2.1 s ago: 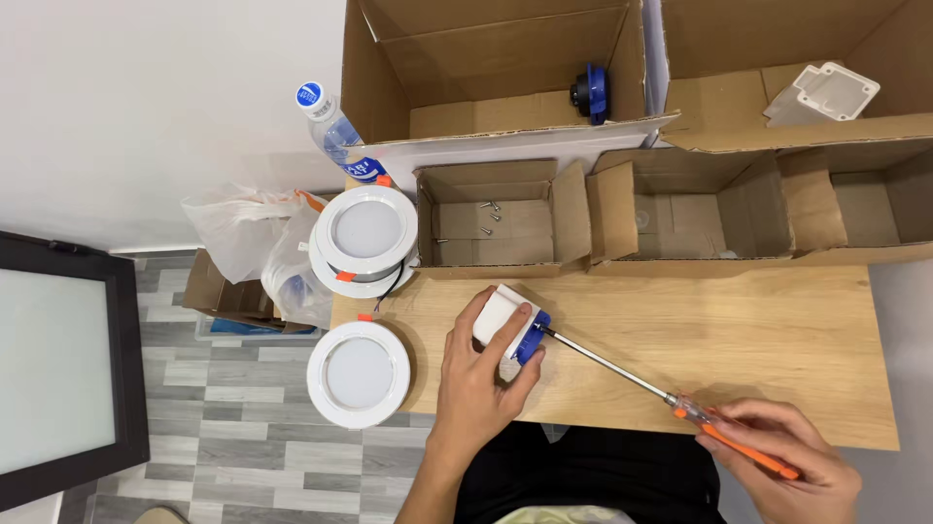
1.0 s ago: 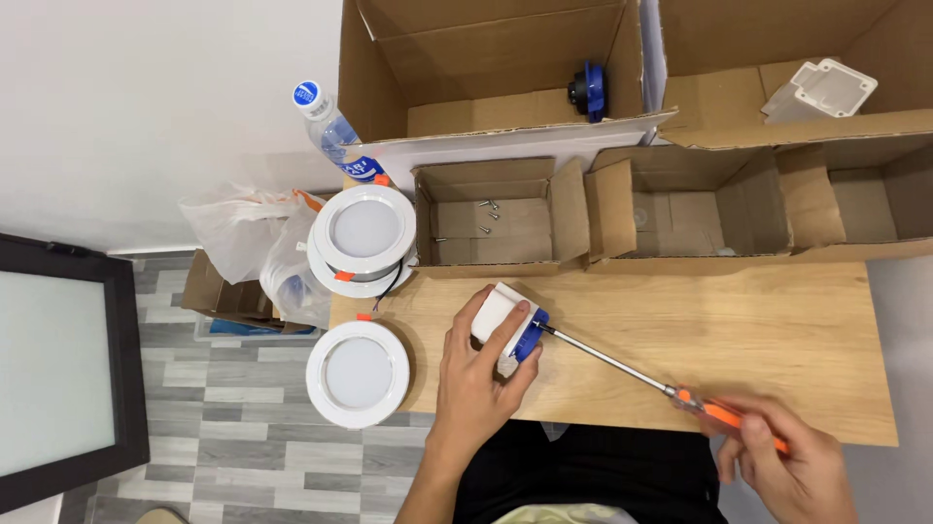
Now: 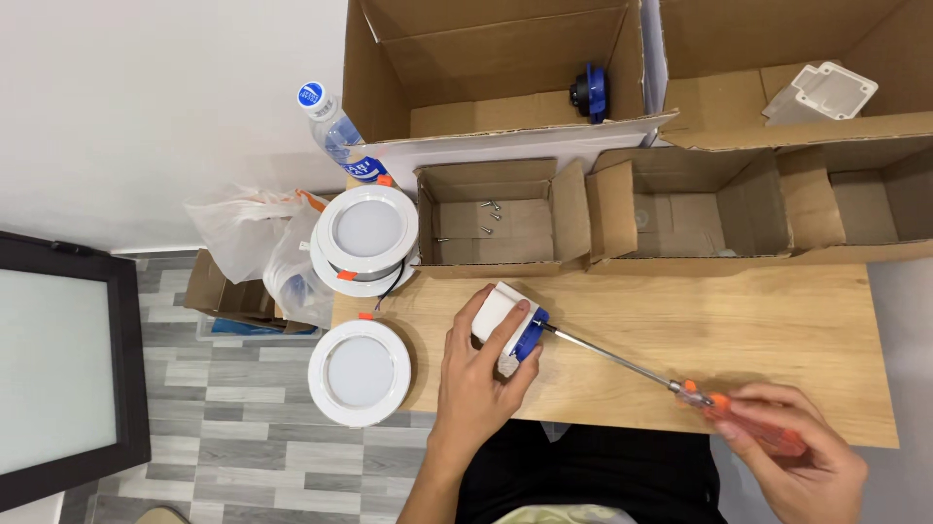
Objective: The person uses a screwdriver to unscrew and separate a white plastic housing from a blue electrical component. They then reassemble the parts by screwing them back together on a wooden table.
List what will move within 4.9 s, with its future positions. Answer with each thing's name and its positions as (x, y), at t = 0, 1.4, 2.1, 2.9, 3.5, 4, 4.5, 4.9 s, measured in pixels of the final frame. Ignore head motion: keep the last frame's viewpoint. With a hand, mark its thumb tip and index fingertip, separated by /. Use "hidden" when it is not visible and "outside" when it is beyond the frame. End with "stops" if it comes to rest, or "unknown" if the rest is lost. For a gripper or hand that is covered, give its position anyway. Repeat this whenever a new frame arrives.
orange-handled screwdriver: (676, 387) (685, 392) (706, 376) (682, 389) (643, 432) (641, 431) (643, 418) (665, 413)
small metal screw: (536, 323) (531, 356) hidden hidden hidden hidden hidden hidden
left hand: (535, 348)/(526, 306) (543, 364)/(531, 331) (477, 265)/(448, 296) (503, 348)/(517, 315) stops
right hand: (715, 425)/(729, 404) (742, 427)/(754, 415) (767, 415)/(773, 399) (715, 436)/(706, 380) (674, 469)/(655, 430) (672, 467)/(651, 429) (674, 458)/(648, 418) (724, 429)/(714, 413)

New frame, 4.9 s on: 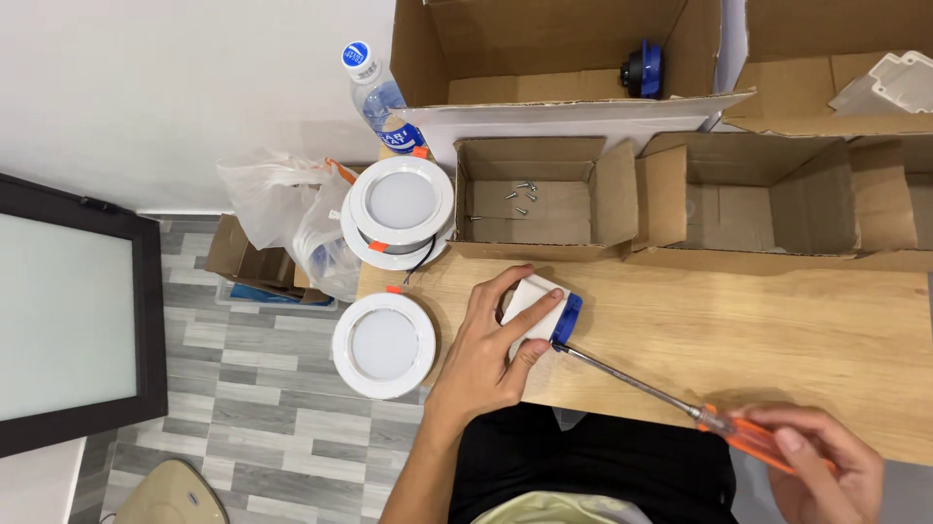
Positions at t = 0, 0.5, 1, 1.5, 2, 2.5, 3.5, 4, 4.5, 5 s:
left hand: (543, 336)/(556, 293) (562, 348)/(559, 294) (562, 347)/(559, 293) (565, 346)/(558, 292) (578, 355)/(553, 293) stops
right hand: (757, 433)/(748, 416) (741, 446)/(750, 412) (757, 417)/(722, 411) (736, 450)/(748, 421) (751, 436)/(745, 404) (782, 417)/(753, 401) (773, 421)/(736, 389) (734, 445)/(744, 435) (740, 448)/(749, 417) (770, 421)/(736, 392)

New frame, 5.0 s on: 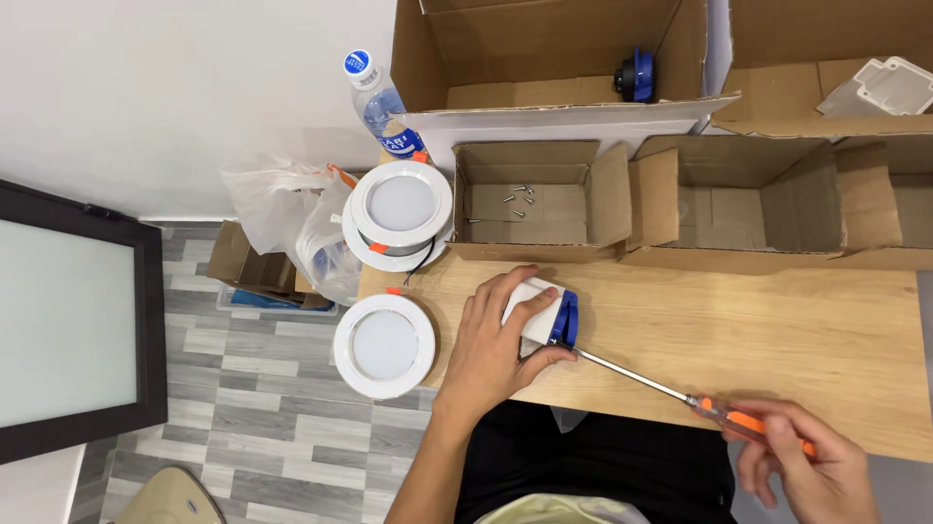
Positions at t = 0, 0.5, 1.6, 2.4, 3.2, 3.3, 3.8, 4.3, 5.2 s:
white housing with blue socket: (541, 314) (541, 314) (541, 315) (541, 316) (541, 316) (541, 315) (543, 319) (537, 322) (538, 338)
small metal screw: hidden hidden hidden hidden hidden hidden hidden (556, 343) (561, 385)
left hand: (575, 354)/(550, 292) (575, 354)/(550, 294) (575, 355)/(548, 294) (574, 354)/(549, 294) (574, 353)/(550, 293) (575, 353)/(550, 293) (576, 355)/(552, 295) (573, 357)/(548, 302) (553, 358)/(558, 352)
right hand: (767, 420)/(734, 392) (736, 449)/(764, 422) (741, 447)/(749, 420) (729, 452)/(739, 455) (734, 454)/(740, 419) (741, 450)/(741, 402) (738, 444)/(744, 413) (733, 449)/(737, 425) (753, 416)/(731, 406)

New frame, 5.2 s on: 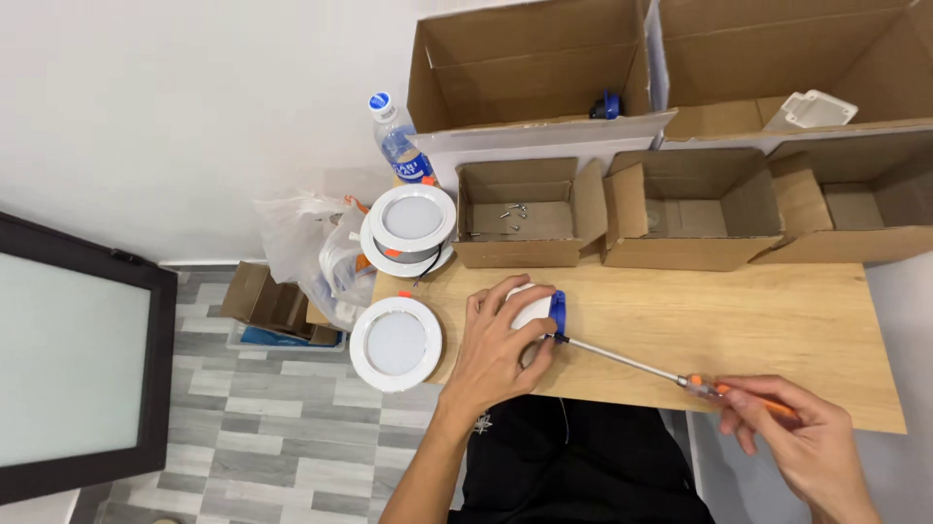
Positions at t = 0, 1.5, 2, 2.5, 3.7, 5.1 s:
orange-handled screwdriver: (684, 381) (739, 338) (749, 337) (733, 382) (682, 416) (695, 403)
white housing with blue socket: (534, 313) (546, 311) (552, 317) (553, 307) stops
small metal screw: (553, 336) (553, 196) stops
left hand: (548, 334)/(552, 327) (541, 281)/(538, 250) (559, 308)/(554, 289) (568, 331)/(555, 291) (554, 323)/(556, 296) (554, 327)/(558, 299)
right hand: (734, 391)/(716, 385) (798, 365)/(800, 346) (834, 365)/(810, 352) (777, 437)/(758, 385) (728, 451)/(711, 412) (735, 440)/(736, 406)

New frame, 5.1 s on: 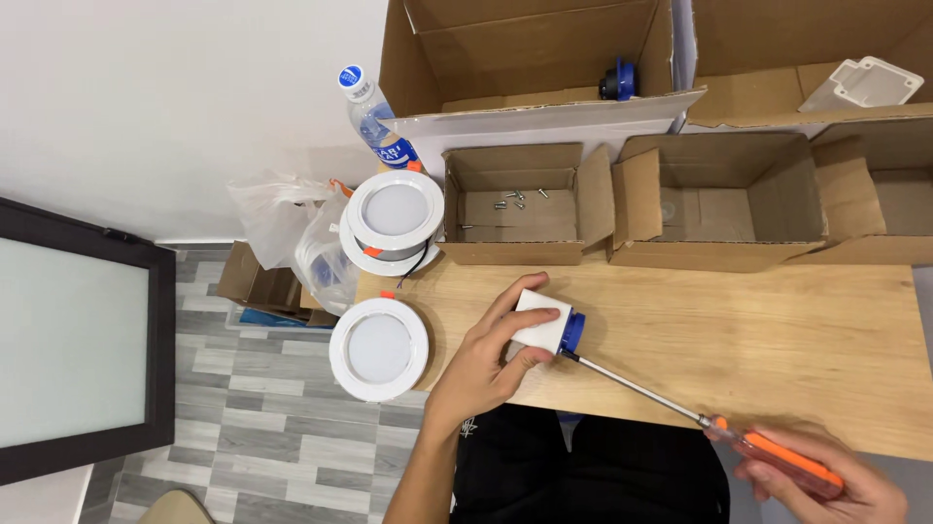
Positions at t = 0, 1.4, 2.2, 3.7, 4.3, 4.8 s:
left hand: (547, 346)/(552, 314) (577, 365)/(554, 312) stops
right hand: (747, 464)/(750, 427) (779, 451)/(763, 418) (774, 446)/(758, 415) (758, 461)/(770, 434) (752, 456)/(768, 426) (767, 448)/(760, 420)

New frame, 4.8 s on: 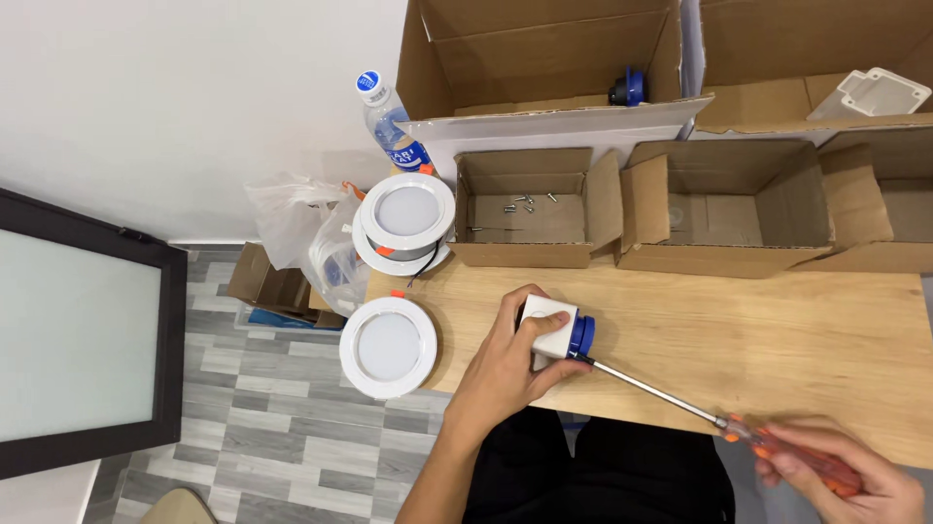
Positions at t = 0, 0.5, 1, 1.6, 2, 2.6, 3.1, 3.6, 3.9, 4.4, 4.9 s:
orange-handled screwdriver: (722, 422) (716, 422) (726, 415) (716, 423) (720, 419) (717, 421) (724, 421) (745, 424) (829, 403) (809, 434) (707, 448)
white housing with blue socket: (555, 329) (555, 329) (557, 332) (555, 331) (556, 333) (551, 342) (553, 346) (557, 346) (563, 351) (563, 345) (564, 360)
small metal screw: (577, 357) (575, 354) (578, 356) (575, 357) (572, 357) (568, 363) (574, 370) (587, 373) (563, 309) (521, 196) (521, 196)
left hand: (583, 367)/(557, 314) (584, 366)/(558, 315) (584, 368)/(558, 317) (584, 368)/(558, 317) (567, 364)/(560, 321) (556, 363)/(563, 366) (559, 366)/(564, 373) (585, 364)/(578, 371) (549, 285)/(548, 274) (572, 368)/(577, 326) (565, 363)/(566, 324)
right hand: (773, 453)/(766, 424) (793, 445)/(752, 421) (762, 453)/(774, 452) (803, 445)/(756, 432) (771, 464)/(775, 438) (766, 465)/(774, 449) (784, 463)/(790, 455) (805, 466)/(816, 456) (883, 454)/(879, 432) (850, 476)/(810, 444) (764, 483)/(748, 455)

